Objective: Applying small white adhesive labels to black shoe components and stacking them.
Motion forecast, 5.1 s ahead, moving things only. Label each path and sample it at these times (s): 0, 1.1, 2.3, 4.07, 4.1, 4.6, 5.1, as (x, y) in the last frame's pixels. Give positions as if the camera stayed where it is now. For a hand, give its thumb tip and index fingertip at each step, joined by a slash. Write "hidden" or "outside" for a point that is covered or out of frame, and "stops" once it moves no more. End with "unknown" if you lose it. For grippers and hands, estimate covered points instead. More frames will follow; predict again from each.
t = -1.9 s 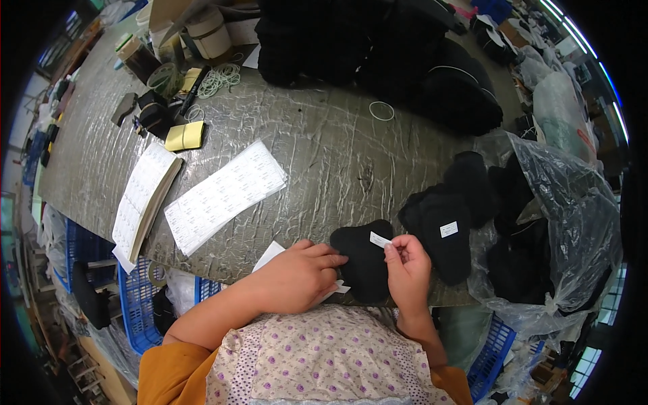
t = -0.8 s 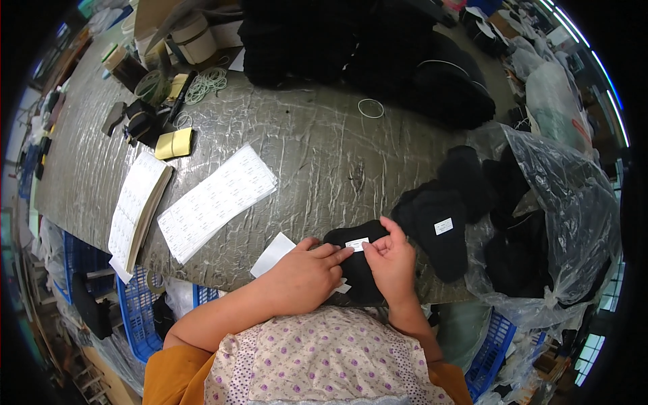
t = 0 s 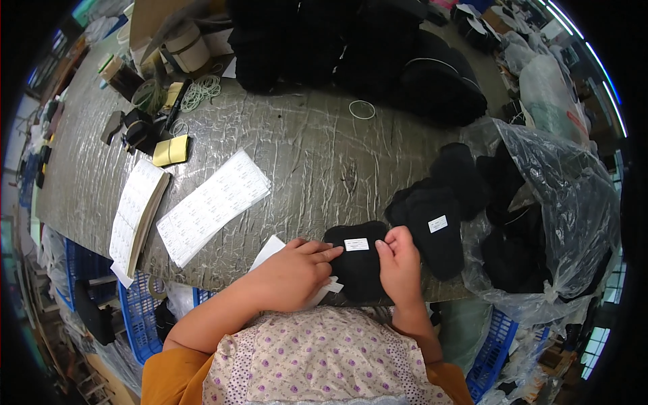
white label backing sheet: (273, 253) (314, 288) (314, 295) (315, 275) (314, 271) (303, 277) (302, 299)
black fabric shoe piece: (358, 261) (434, 230) hidden hidden hidden hidden hidden
black fabric shoe piece: hidden (343, 252) (344, 259) (435, 229) stops
small white label: (356, 244) (447, 213) hidden hidden hidden hidden hidden
small white label: hidden hidden (344, 244) (446, 222) stops
small white label: hidden hidden hidden hidden hidden (338, 265) (356, 242)
left hand: (322, 282)/(325, 269) (316, 278)/(309, 275) (326, 284)/(317, 272) (312, 248)/(301, 258) (311, 244)/(302, 256) (306, 262)/(298, 257) (306, 280)/(295, 275)
right hand: (379, 243)/(386, 241) (352, 279)/(360, 258) (354, 238)/(354, 241) (379, 263)/(398, 232) (350, 277)/(366, 241) (326, 272)/(331, 258) (363, 238)/(364, 240)

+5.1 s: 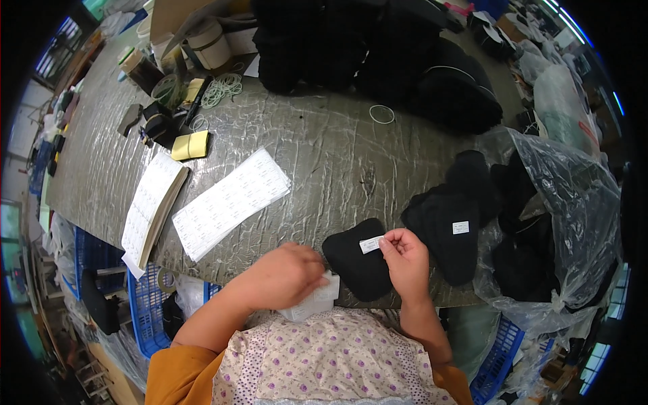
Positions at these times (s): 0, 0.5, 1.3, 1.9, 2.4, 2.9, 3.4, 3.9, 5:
white label backing sheet: (316, 298) (321, 302) (316, 303) (317, 302) (318, 303) (322, 290) (326, 287) (327, 286) (267, 264)
black fabric shoe piece: (359, 259) (358, 262) (360, 258) (364, 253) (361, 247) (357, 234) stops
small white label: (372, 244) (358, 255) (397, 218) (408, 200) (400, 189) (390, 176) (358, 213) (352, 216) (351, 214)
left hand: (321, 279)/(310, 274) (326, 285)/(323, 275) (321, 290)/(315, 283) (317, 289)/(311, 284) (318, 293)/(310, 285) (331, 272)/(321, 263) (331, 272)/(320, 263) (332, 271)/(322, 262) (336, 263)/(328, 254)
right hand: (378, 241)/(379, 243) (366, 252)/(367, 253) (379, 248)/(398, 224) (388, 235)/(413, 209) (382, 226)/(405, 196) (374, 215)/(392, 187) (365, 212)/(366, 211) (360, 212)/(361, 214) (361, 214)/(374, 193)

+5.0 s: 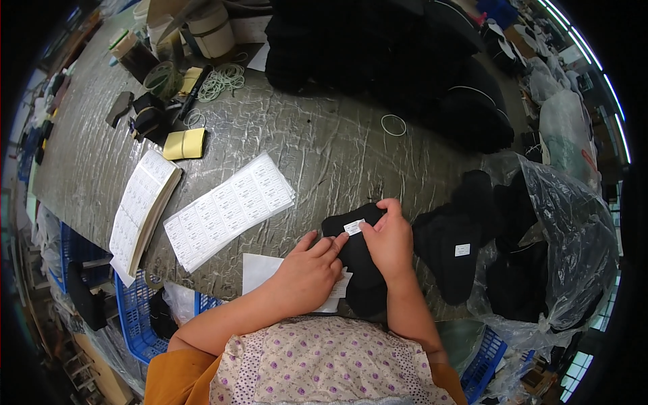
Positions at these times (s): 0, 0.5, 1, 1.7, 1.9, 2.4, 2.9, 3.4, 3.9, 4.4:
white label backing sheet: (265, 275) (319, 289) (313, 292) (321, 305) (321, 307) (325, 306) (262, 283) (260, 281) (286, 248) (276, 230)
black fabric shoe piece: (358, 248) (372, 257) (449, 255) (449, 255) (449, 255) (449, 255) (449, 255) (449, 255) hidden hidden
black fabric shoe piece: hidden (373, 304) (373, 304) (364, 286) (362, 287) (359, 284) (359, 279) (360, 276) (452, 265) (451, 260)
stack of black shoe pieces: (476, 198) (476, 198) (476, 198) (476, 198) (476, 198) (476, 198) (476, 198) (476, 198) (476, 198) (464, 192)
small white label: (354, 227) (370, 234) (460, 240) (460, 240) (460, 240) (460, 240) (460, 240) (460, 240) hidden hidden
small white label: hidden hidden hidden (374, 257) (358, 266) (355, 262) (354, 262) (354, 261) (447, 253) (448, 251)
left hand: (337, 276)/(329, 266) (320, 272)/(318, 264) (324, 266)/(303, 273) (325, 297)/(320, 285) (326, 297)/(320, 285) (327, 298)/(320, 287) (328, 296)/(325, 291) (324, 296)/(321, 289) (290, 214)/(280, 217) (282, 193)/(268, 199)
right hand: (364, 226)/(378, 206) (393, 235)/(402, 231) (393, 274)/(396, 265) (378, 261)/(382, 258) (367, 262)/(368, 263) (364, 259)/(365, 261) (362, 259)/(369, 251) (371, 255)/(385, 245) (462, 245)/(468, 243) (463, 212)/(481, 188)

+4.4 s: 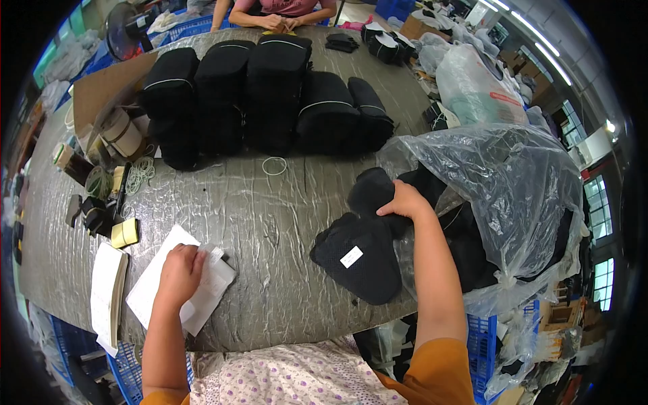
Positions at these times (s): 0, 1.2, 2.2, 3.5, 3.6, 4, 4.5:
white label backing sheet: (208, 287) (196, 276) (196, 276) (196, 276) (196, 276) (196, 276) (209, 264)
stack of black shoe pieces: (375, 194) (278, 288) (259, 309) (268, 305) (272, 308) (266, 298) (279, 300)
left hand: (200, 255)/(192, 263) (228, 311)/(246, 281) (233, 301)/(236, 289) (269, 334)/(254, 287) (271, 330)/(261, 285) (260, 307)/(243, 277) (202, 267)/(184, 240)
right hand: (381, 213)/(393, 182) (291, 299)/(272, 273) (273, 322)/(287, 271) (279, 317)/(281, 273) (278, 320)/(277, 275) (283, 302)/(296, 261) (286, 294)/(285, 253)

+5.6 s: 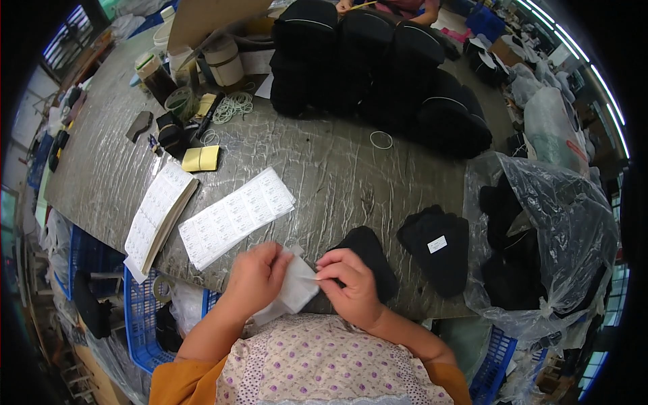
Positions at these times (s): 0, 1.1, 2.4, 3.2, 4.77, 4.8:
white label backing sheet: (292, 287) (270, 269) (270, 266) (270, 264) (277, 289) (277, 289)
black fabric shoe piece: (368, 257) (354, 272) (355, 271) (441, 252) (456, 230) (456, 230)
small white label: (312, 277) (353, 263) (351, 258) (440, 239) (461, 216) (461, 216)
left hand: (288, 261)/(280, 263) (329, 307)/(327, 297) (328, 303)/(326, 294) (323, 294)/(316, 289) (333, 308)/(327, 301) (333, 309)/(327, 301)
right hand: (319, 281)/(322, 276) (360, 260)/(360, 264) (362, 256)/(373, 243) (452, 245)/(466, 234) (360, 257)/(359, 258) (360, 257)/(359, 258)

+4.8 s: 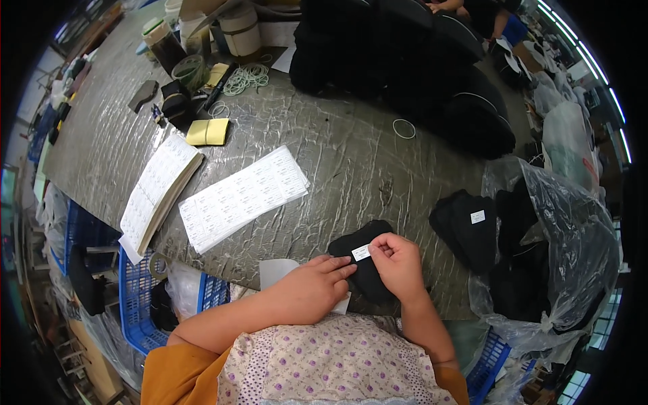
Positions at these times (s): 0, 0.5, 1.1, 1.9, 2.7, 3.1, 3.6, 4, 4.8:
white label backing sheet: (281, 274) (281, 270) (283, 267) (282, 268) (330, 290) (322, 279) (296, 282) (286, 279) (286, 293)
stack of black shoe pieces: (371, 281) (371, 281) (371, 281) (371, 281) (371, 281) (371, 281) (371, 281) (367, 254) (369, 244)
black fabric shoe piece: (367, 263) (365, 260) (364, 258) (370, 258) (454, 251) (471, 230) stops
small white label: (361, 252) (360, 247) (359, 245) (366, 244) (456, 236) (483, 221) stops
left hand: (339, 299)/(333, 290) (340, 296)/(335, 286) (335, 294)/(334, 283) (334, 295)/(330, 288) (338, 281)/(328, 275) (329, 249)/(308, 256) (305, 267)/(289, 264) (296, 257)/(269, 260) (297, 274)/(271, 275)
right hand: (370, 246)/(369, 247) (369, 243)/(369, 243) (367, 242)/(378, 227) (384, 240)/(392, 239) (471, 241)/(481, 226) (389, 278)/(403, 242) (313, 297)/(316, 274) (380, 284)/(399, 258) (387, 266)/(398, 251)

